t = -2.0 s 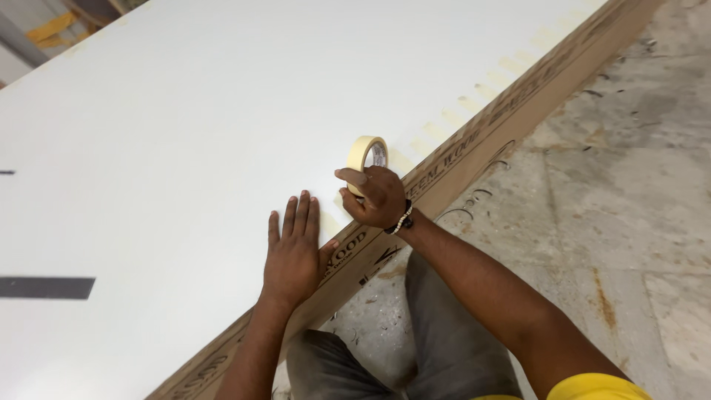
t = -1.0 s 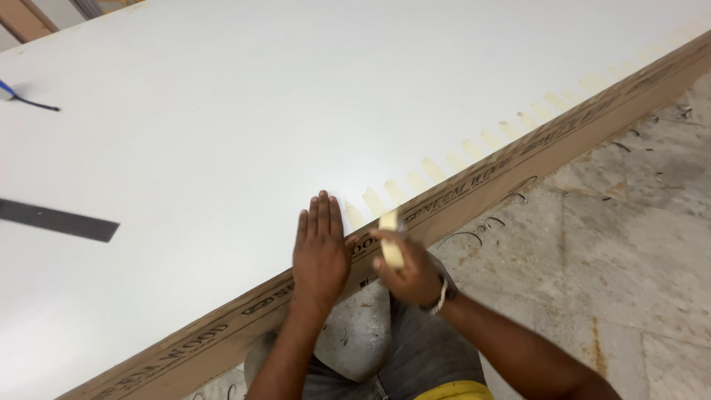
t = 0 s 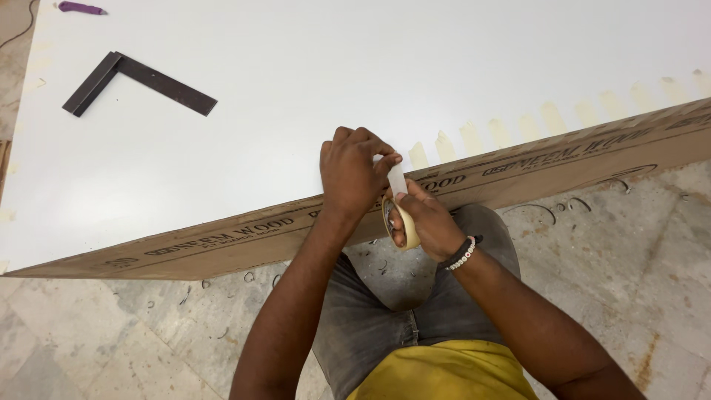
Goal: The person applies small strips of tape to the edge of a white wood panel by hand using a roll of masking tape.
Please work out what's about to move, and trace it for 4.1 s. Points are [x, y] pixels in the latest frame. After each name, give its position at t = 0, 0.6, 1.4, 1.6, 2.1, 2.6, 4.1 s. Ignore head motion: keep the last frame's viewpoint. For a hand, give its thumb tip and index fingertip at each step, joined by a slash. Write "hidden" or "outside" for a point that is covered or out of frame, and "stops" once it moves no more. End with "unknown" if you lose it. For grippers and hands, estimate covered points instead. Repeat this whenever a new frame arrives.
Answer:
roll of cream masking tape: [400, 222] [399, 224] [375, 253] [400, 257] [409, 222] [386, 235] [361, 240]
left hand: [397, 158]/[387, 156] [404, 163]/[384, 151] [406, 196]/[392, 164] [405, 198]/[389, 161] [410, 229]/[392, 195] [382, 209]/[377, 202] [366, 177]/[347, 154]
right hand: [399, 196]/[389, 194] [405, 191]/[388, 200] [393, 216]/[379, 223] [406, 229]/[390, 227] [391, 245]/[415, 182] [379, 235]/[382, 189] [367, 209]/[352, 217]

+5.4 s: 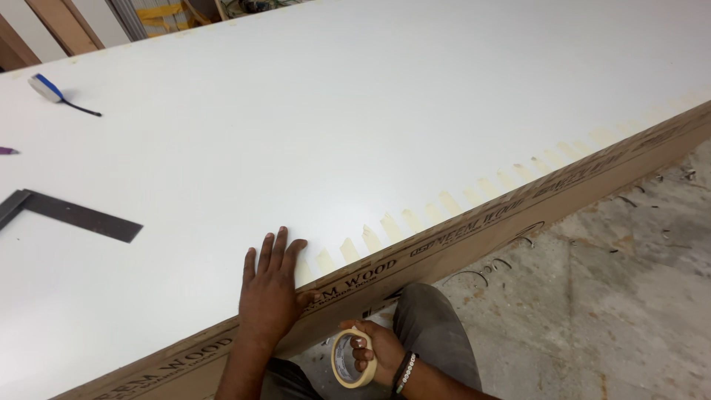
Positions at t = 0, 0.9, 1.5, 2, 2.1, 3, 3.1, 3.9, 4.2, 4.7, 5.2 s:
roll of cream masking tape: [353, 358] [356, 365] [356, 352] [351, 346] [356, 343] hidden hidden [320, 329] [313, 325] [308, 336] [307, 348]
left hand: [317, 297]/[300, 240] [316, 268]/[290, 238] [329, 292]/[312, 262] [326, 288]/[306, 257] [335, 293]/[309, 261] [365, 288]/[357, 270] [366, 287]/[359, 271] [301, 264]/[291, 265] [297, 259]/[285, 255] [307, 300]/[290, 289] [306, 291]/[282, 280]
right hand: [360, 323]/[344, 327] [360, 329]/[345, 334] [349, 329]/[332, 327] [337, 334]/[328, 316] [348, 323]/[334, 307] [365, 320]/[344, 300] [357, 321]/[340, 299] [311, 301]/[296, 305] [308, 295]/[292, 302] [306, 301]/[291, 310] [311, 308]/[303, 317]

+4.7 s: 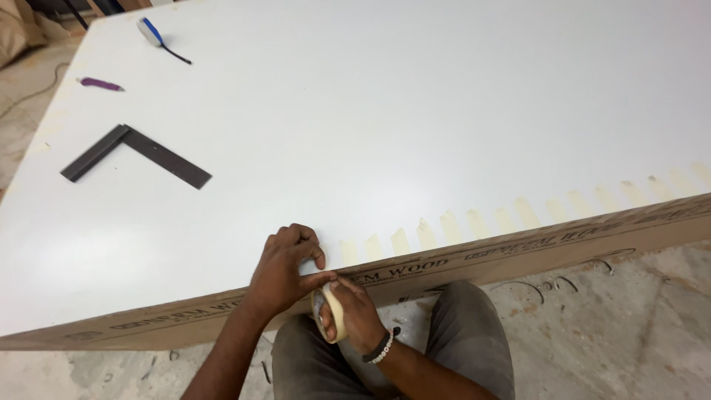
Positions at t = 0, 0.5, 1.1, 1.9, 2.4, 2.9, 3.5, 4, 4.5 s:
roll of cream masking tape: [329, 312] [327, 322] [351, 335] [330, 308] [299, 317] [292, 318] [306, 314] [303, 312] [319, 344]
left hand: [334, 279]/[319, 264] [335, 270]/[314, 254] [324, 270]/[308, 248] [328, 247]/[316, 244] [305, 251]/[293, 249] [301, 249]/[292, 248] [313, 274]/[288, 228] [315, 276]/[306, 229] [319, 283]/[303, 215]
right hand: [334, 278]/[318, 283] [339, 285]/[329, 291] [357, 306]/[341, 304] [332, 278]/[321, 273] [307, 284]/[290, 287] [303, 284]/[285, 288] [309, 282]/[299, 291] [321, 278]/[299, 288] [341, 308]/[320, 322]

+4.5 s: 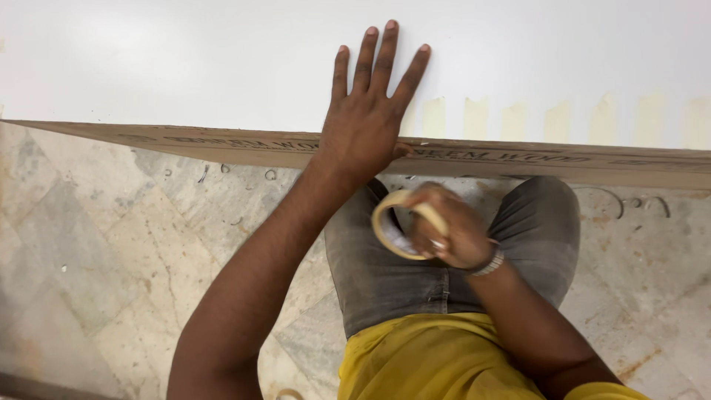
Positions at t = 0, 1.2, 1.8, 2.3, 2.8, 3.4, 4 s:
roll of cream masking tape: [408, 224] [508, 154] hidden hidden hidden [434, 186] [438, 168]
left hand: [414, 154]/[427, 53] [503, 22]/[455, 31] [502, 185]/[497, 102] [324, 132]/[271, 51] [186, 141]/[110, 91] [304, 135]/[283, 18] [364, 176]/[384, 50]
right hand: [444, 192]/[414, 201] [494, 143]/[521, 110] unknown

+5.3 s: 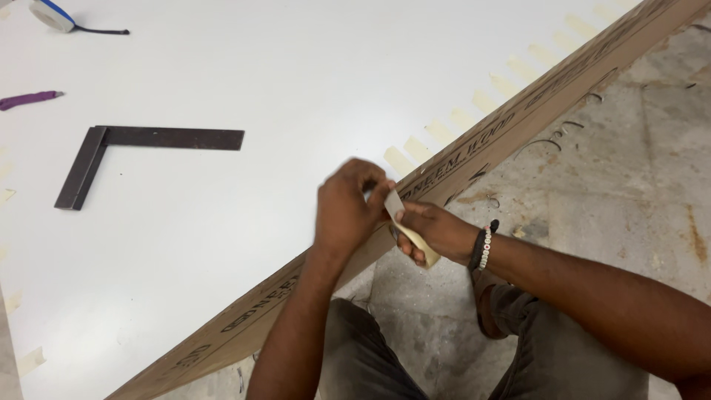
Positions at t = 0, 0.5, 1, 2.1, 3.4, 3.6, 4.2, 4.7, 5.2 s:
roll of cream masking tape: [414, 243] [412, 234] [418, 245] [412, 263] [394, 254] [383, 263] [412, 289] [414, 266] [397, 267]
left hand: [393, 182]/[385, 185] [385, 166]/[376, 166] [383, 173]/[372, 176] [387, 169]/[343, 149] [405, 208]/[375, 150] [401, 208]/[377, 150] [393, 212]/[368, 144] [416, 244]/[358, 194] [390, 251]/[380, 245]
right hand: [396, 213]/[394, 224] [407, 201]/[386, 209] [416, 215]/[397, 218] [413, 234]/[396, 242] [402, 214]/[392, 224] [394, 221]/[398, 228] [413, 253]/[397, 259] [411, 266]/[396, 230] [389, 279]/[367, 225]

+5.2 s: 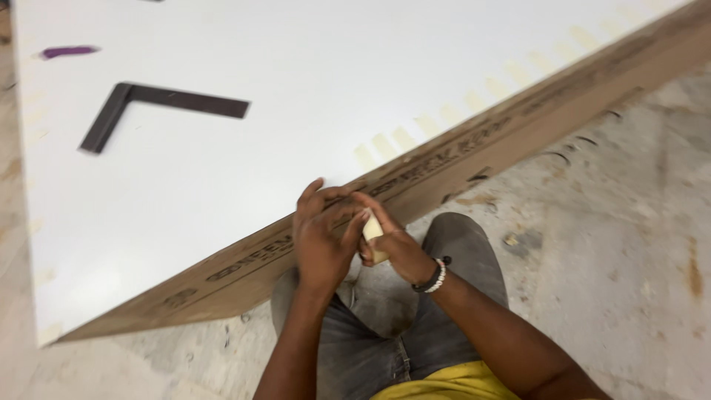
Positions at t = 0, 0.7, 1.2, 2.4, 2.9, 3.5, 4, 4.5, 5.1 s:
roll of cream masking tape: [373, 236] [363, 235] [363, 237] [351, 266] [369, 262] [360, 237] [359, 238] [336, 252] [348, 250]
left hand: [365, 217]/[358, 210] [351, 170]/[342, 173] [347, 167]/[308, 147] [356, 203]/[335, 142] [362, 194]/[332, 145] [363, 230]/[351, 219] [346, 175]/[331, 177] [355, 208]/[326, 187] [354, 253]/[341, 249]
right hand: [363, 243]/[354, 195] [364, 203]/[350, 207] [365, 204]/[348, 214] [364, 233]/[349, 236] [373, 239]/[355, 229] [356, 261]/[347, 199] [357, 215]/[339, 215] [351, 217]/[346, 225] [354, 274]/[341, 212]

